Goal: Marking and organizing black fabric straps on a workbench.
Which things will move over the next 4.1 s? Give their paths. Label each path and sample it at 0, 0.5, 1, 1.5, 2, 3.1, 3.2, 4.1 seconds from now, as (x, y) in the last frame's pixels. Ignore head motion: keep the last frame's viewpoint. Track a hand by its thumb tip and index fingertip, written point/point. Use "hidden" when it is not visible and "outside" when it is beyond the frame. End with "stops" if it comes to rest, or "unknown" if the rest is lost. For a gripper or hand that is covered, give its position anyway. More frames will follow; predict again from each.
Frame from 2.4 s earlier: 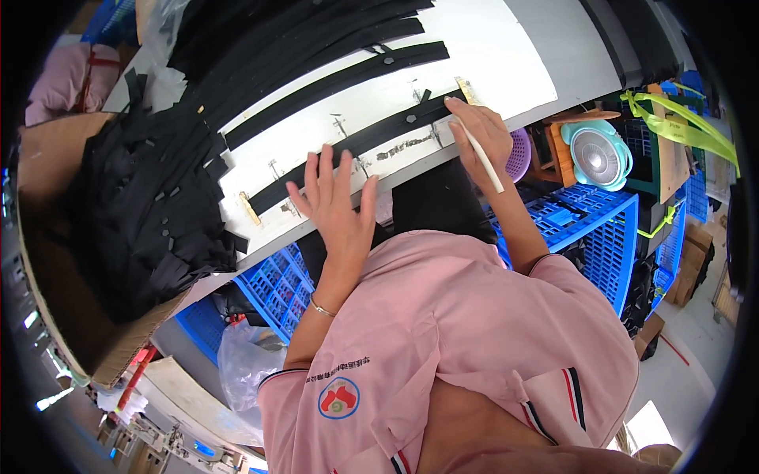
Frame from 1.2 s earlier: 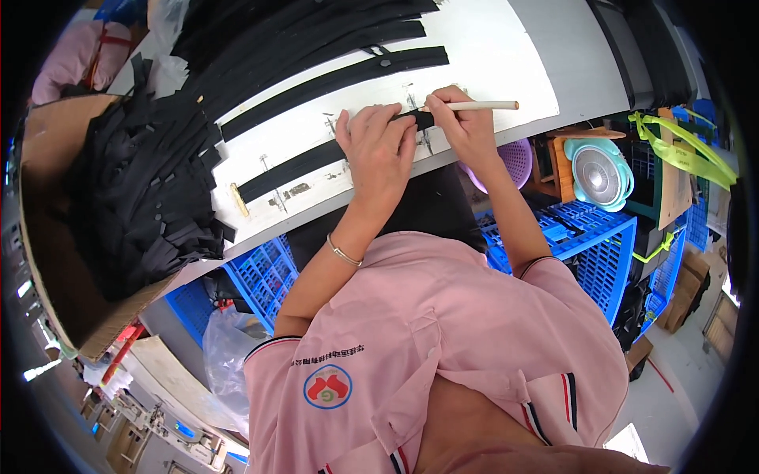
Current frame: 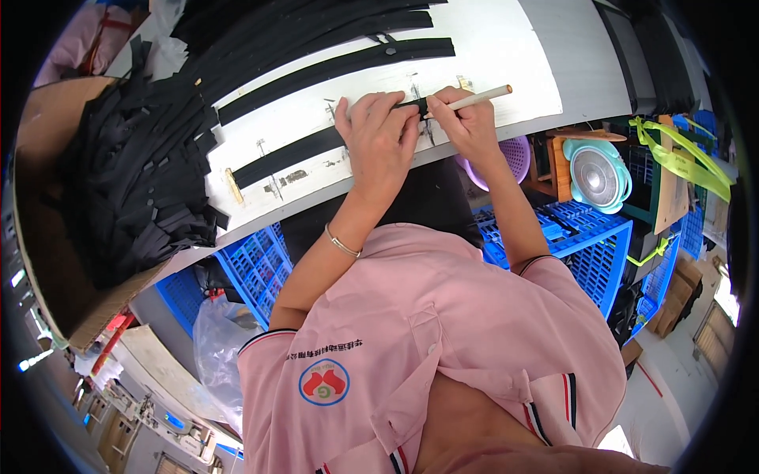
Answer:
white marking pencil: (471, 101) (494, 102) (497, 98) (488, 94) (448, 105) (477, 136) (477, 139) (323, 131)
black fabric strap: (344, 135) (331, 130) (297, 63) (294, 72) (294, 72) (294, 72) (294, 72) hidden
black fabric strap: hidden hidden hidden hidden (184, 180) (345, 133) stops
left hand: (413, 120)/(412, 114) (411, 139)/(405, 106) (348, 89)/(337, 62) (193, 149)/(168, 144) (211, 182)/(202, 165) (333, 181)/(287, 154) (319, 187)/(271, 165) (311, 184)/(269, 162)
right hand: (429, 101)/(430, 108) (456, 94)/(451, 106) (459, 88)/(452, 96) (451, 87)/(446, 94) (414, 87)/(404, 66) (458, 119)/(457, 90) (458, 120)/(455, 93) (283, 145)/(284, 142)

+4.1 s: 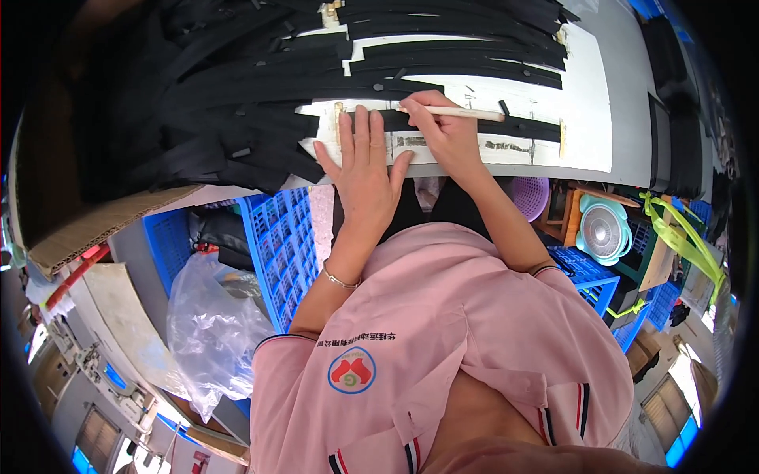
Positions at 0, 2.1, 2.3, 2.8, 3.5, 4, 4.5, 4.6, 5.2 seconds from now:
white marking pencil: (453, 111) (510, 121) (509, 120) (567, 133) (559, 127) (559, 128) (569, 139) (567, 143) (528, 107)
black fabric strap: (463, 123) (454, 122) (454, 122) (450, 121) (455, 122) (453, 122) (457, 121) (458, 121) (450, 89)
left hand: (407, 155)/(374, 117) (461, 169)/(454, 129) (461, 167)/(452, 131) (454, 166)/(445, 130) (513, 137)/(514, 127) (512, 136)/(515, 128) (440, 124)/(462, 95) (367, 115)/(383, 76) (341, 91)/(337, 75)
right hand: (409, 106)/(403, 105) (478, 107)/(471, 110) (474, 114)/(470, 121) (536, 122)/(523, 126) (534, 112)/(525, 115) (535, 119)/(525, 124) (543, 120)/(531, 122) (540, 119)/(534, 110) (501, 93)/(522, 78)

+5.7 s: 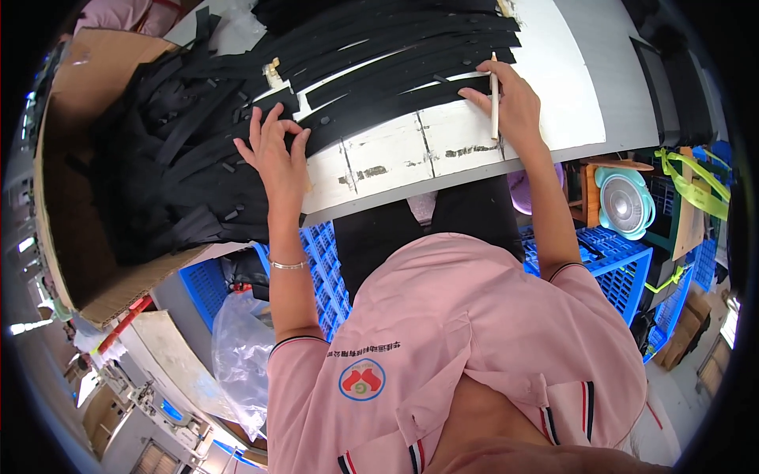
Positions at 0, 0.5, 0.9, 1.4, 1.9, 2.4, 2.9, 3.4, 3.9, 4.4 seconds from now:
white marking pencil: (495, 98) (497, 80) (511, 161) (526, 159) (529, 161) (508, 158) (401, 131) (400, 132) (417, 133) (476, 119)
black fabric strap: (296, 133) (333, 135) (388, 154) (420, 141) stops
left hand: (307, 133)/(298, 131) (316, 146)/(313, 146) (408, 153)/(404, 148) (390, 160)/(392, 146) (370, 185)/(349, 159) unknown
right hand: (461, 93)/(483, 71) (467, 72)/(483, 60) (496, 133)/(503, 117) (506, 148)/(517, 125) (514, 144)/(521, 123) (484, 134)/(479, 111) (363, 136)/(359, 138) (363, 139)/(362, 141) (380, 144)/(376, 154) (440, 113)/(434, 120)

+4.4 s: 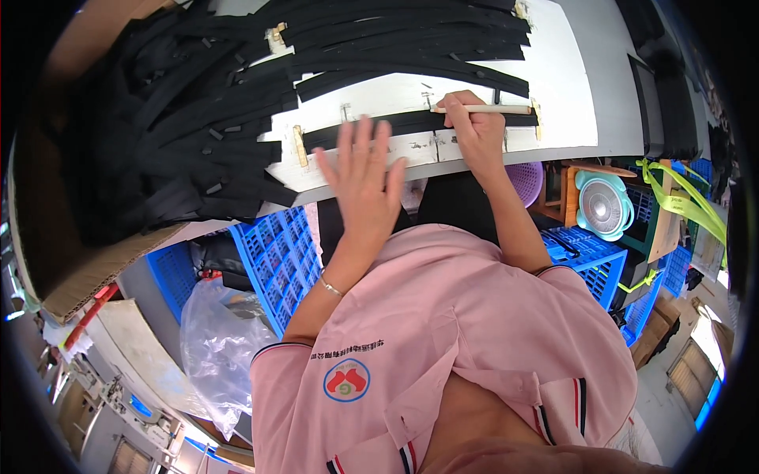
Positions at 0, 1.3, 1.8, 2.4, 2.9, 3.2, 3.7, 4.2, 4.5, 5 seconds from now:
white marking pencil: (483, 109) (539, 106) (525, 103) (526, 102) (539, 101) (541, 111) (542, 121) (541, 112) stops
black fabric strap: (425, 121) (425, 119) (421, 118) (421, 115) (412, 103) (403, 38) hidden hidden hidden hidden
pile of black fabric straps: (403, 30) (403, 30) (403, 30) (403, 30) (403, 30) outside outside outside stops
left hand: (401, 163)/(384, 125) (435, 141)/(428, 119) (486, 121)/(486, 114) (485, 119)/(484, 112) (474, 111)/(457, 64) (460, 46)/outside outside (354, 47)/(342, 7) (226, 63)/(220, 21) (207, 53)/(214, 25)
right hand: (448, 99)/(439, 105) (515, 95)/(502, 101) (502, 94)/(493, 100) (504, 101)/(496, 109) (513, 94)/(501, 105) (516, 99)/(505, 109) (517, 106)/(506, 114) (514, 100)/(505, 108) stops

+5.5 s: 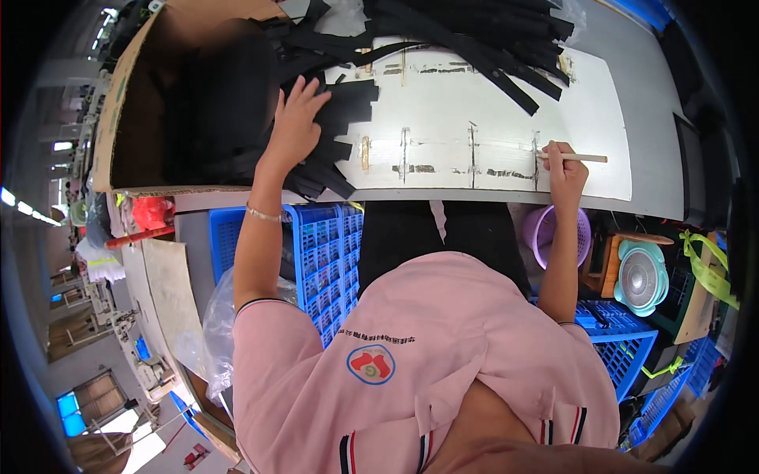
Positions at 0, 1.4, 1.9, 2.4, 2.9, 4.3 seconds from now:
white marking pencil: (574, 156) (564, 200) (564, 206) (564, 197) (456, 144) (519, 152)
black fabric strap: hidden (470, 140) (473, 156) stops
left hand: (307, 120)/(323, 88) (447, 184)/(425, 141) (443, 194)/(420, 154) (420, 193)/(396, 155) stops
right hand: (550, 145)/(545, 149) (548, 184)/(557, 159) (556, 186)/(561, 166) (552, 167)/(557, 146) (422, 141)/(419, 141) (489, 140)/(485, 141)

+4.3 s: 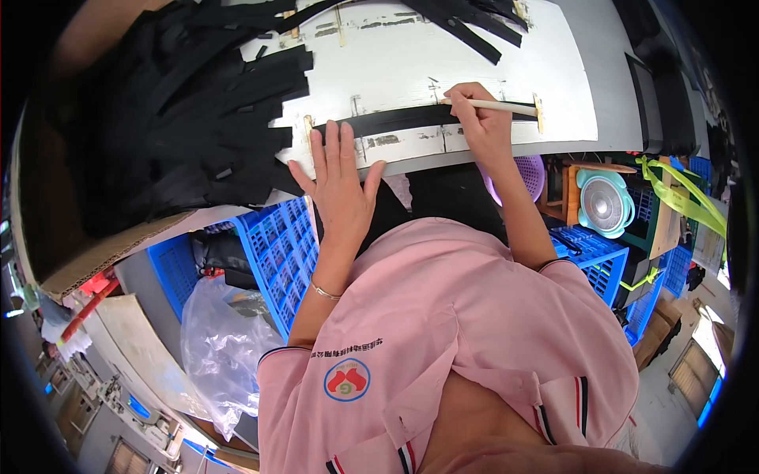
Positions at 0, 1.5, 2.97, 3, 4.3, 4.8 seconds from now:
white marking pencil: (490, 105) (513, 112) (547, 112) (551, 114) (556, 112) (551, 123)
black fabric strap: (433, 115) (433, 115) (434, 114) (438, 113) (425, 55) (425, 55)
left hand: (380, 164)/(344, 128) (438, 161)/(420, 119) (487, 129)/(487, 109) (486, 133)/(486, 110) (279, 139)/(288, 116) (403, 124)/(398, 98)
right hand: (456, 96)/(449, 96) (482, 109)/(471, 118) (520, 105)/(508, 111) (527, 105)/(514, 112) (533, 99)/(520, 100) (531, 98)/(519, 87)

